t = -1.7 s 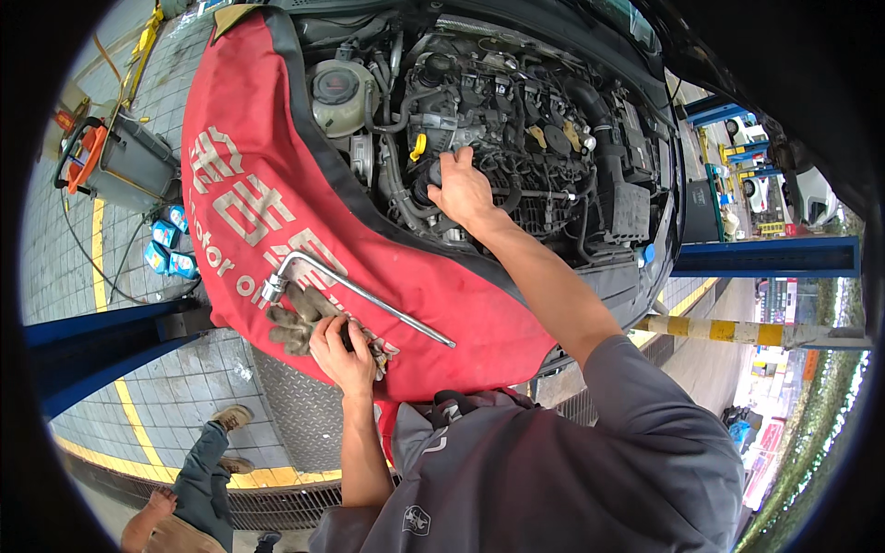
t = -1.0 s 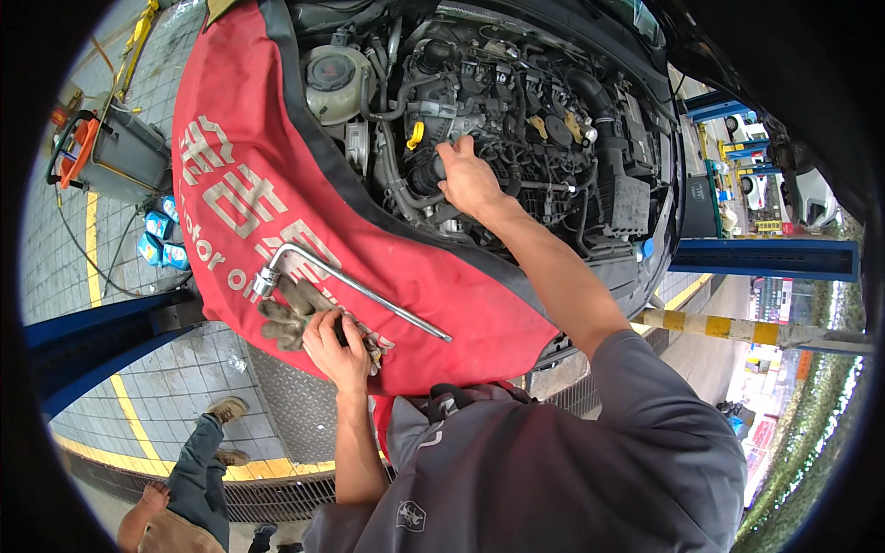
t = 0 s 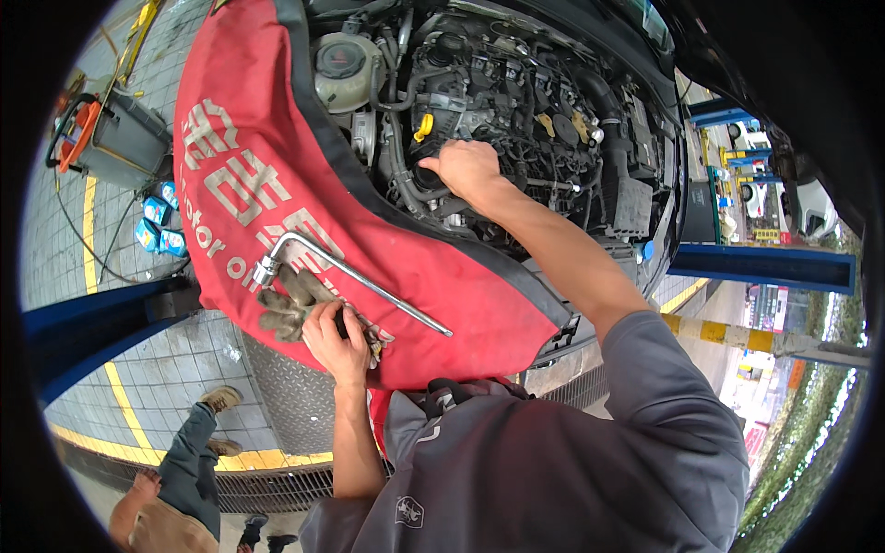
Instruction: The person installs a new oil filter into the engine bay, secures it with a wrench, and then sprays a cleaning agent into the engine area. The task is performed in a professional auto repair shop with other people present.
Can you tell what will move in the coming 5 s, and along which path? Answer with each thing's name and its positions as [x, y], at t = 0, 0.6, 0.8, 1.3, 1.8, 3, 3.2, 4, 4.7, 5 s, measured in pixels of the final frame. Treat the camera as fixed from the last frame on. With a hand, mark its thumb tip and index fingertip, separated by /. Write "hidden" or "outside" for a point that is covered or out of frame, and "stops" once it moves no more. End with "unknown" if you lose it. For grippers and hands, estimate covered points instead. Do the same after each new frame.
right hand: [425, 164]/[450, 158] [429, 156]/[460, 165] [436, 158]/[456, 152] [431, 158]/[460, 163] [430, 160]/[455, 166] [434, 179]/[448, 157] [422, 171]/[447, 156] [420, 170]/[435, 152] [428, 173]/[429, 150] [422, 165]/[437, 147]

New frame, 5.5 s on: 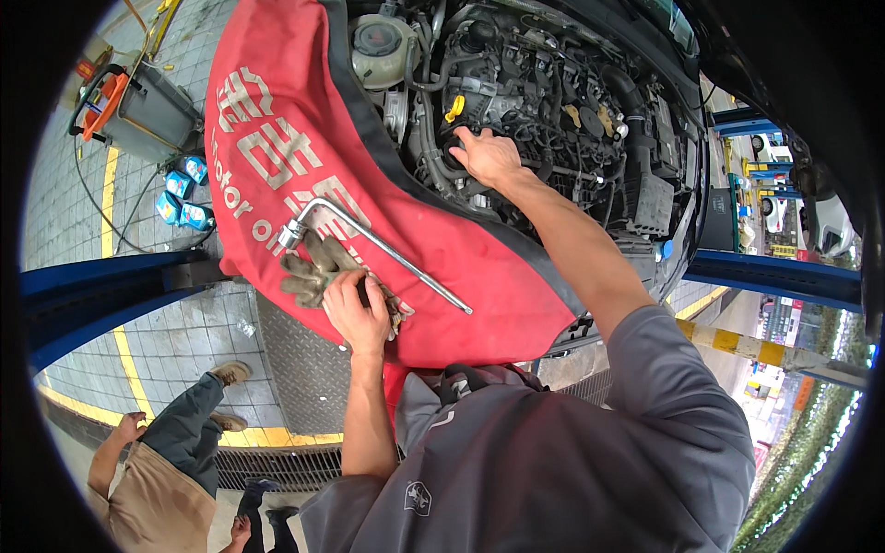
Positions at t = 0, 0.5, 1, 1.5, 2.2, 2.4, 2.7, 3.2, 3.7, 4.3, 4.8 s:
black oil filter housing cap: [455, 147] [456, 150] [459, 151] [459, 144] [456, 151] [454, 151] [455, 146] [461, 145] [466, 142] [469, 139] [469, 135]
right hand: [453, 150]/[462, 136] [459, 154]/[458, 134] [463, 157]/[458, 135] [456, 150]/[466, 131] [457, 159]/[454, 136] [453, 157]/[455, 136] [453, 155]/[459, 134] [456, 148]/[470, 129] [460, 145]/[475, 127] stops

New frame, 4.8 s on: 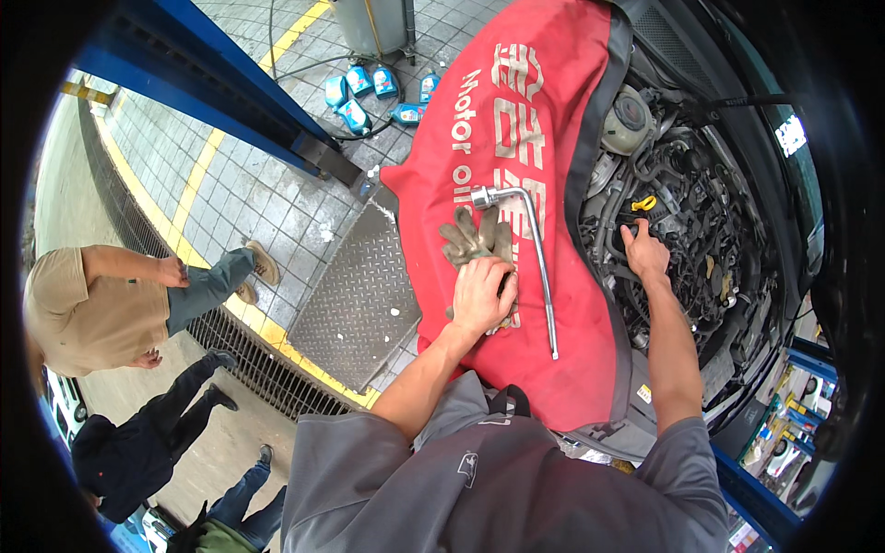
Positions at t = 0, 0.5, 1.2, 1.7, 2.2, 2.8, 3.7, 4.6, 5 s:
black oil filter housing cap: [631, 228] [628, 232] [619, 228] [616, 224] [614, 223] [613, 220] [617, 229] [628, 227] [628, 226]
left hand: [513, 279]/[510, 269] [512, 279]/[509, 270] [504, 277]/[502, 267] [498, 274]/[497, 267] [496, 274]/[496, 265] [496, 272]/[493, 262] [498, 275]/[497, 265] [516, 276]/[511, 267] [516, 275]/[512, 266]
right hand: [625, 230]/[639, 222] [622, 232]/[636, 224] [615, 231]/[629, 227] [610, 225]/[625, 225] [608, 224]/[622, 225] [604, 223]/[619, 222] [612, 236]/[620, 221] [623, 233]/[635, 214] [627, 230]/[634, 216]

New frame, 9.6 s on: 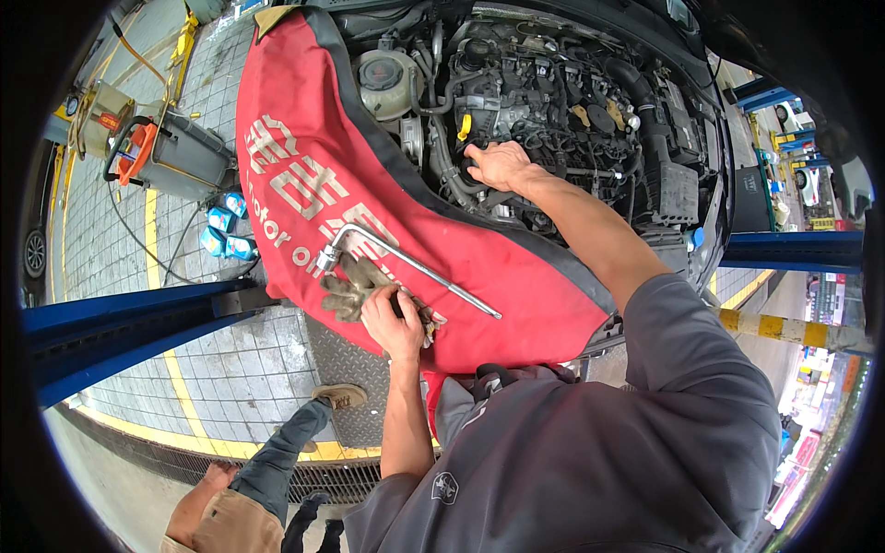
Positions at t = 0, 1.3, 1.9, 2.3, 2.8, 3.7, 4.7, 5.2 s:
L-shaped chrome socket wrench: [407, 259] [467, 217] [534, 163] [532, 132] [519, 120] [496, 206] [528, 123] [531, 133]
black oil filter housing cap: [469, 162] [495, 158] [480, 159] [470, 157] [466, 155] [490, 156] [475, 154] [473, 155]
left hand: [402, 293]/[393, 287] [392, 217]/[380, 190] [461, 161]/[454, 142] [466, 162]/[454, 143] [464, 162]/[450, 146] [465, 160]/[460, 138] [479, 158]/[458, 143] [475, 157]/[457, 144]
right hand: [469, 170]/[471, 154] [520, 265]/[530, 257] [586, 188]/[596, 180] [573, 136]/[578, 124] [560, 117]/[566, 106] [528, 278]/[529, 278] [577, 117]/[578, 112] [579, 142]/[577, 131]

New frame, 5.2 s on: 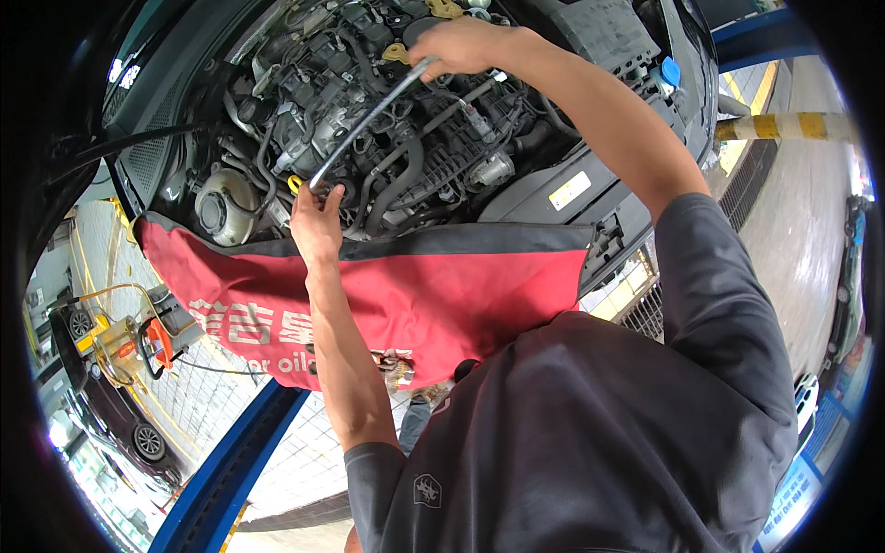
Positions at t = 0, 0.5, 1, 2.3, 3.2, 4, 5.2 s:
L-shaped chrome socket wrench: [362, 124] [389, 177] [367, 249] [354, 112] [405, 165] [396, 197] [382, 232]
left hand: [340, 187]/[320, 187] [341, 195]/[324, 182] [336, 196]/[319, 180] [353, 173]/[326, 192] [352, 187]/[332, 177] [342, 186]/[327, 175] [337, 186]/[323, 174]
right hand: [426, 78]/[419, 65] [465, 182]/[480, 175] [415, 312]/[429, 313] [395, 46]/[386, 34] [486, 165]/[495, 160] [472, 235]/[489, 234] [430, 288]/[449, 304]

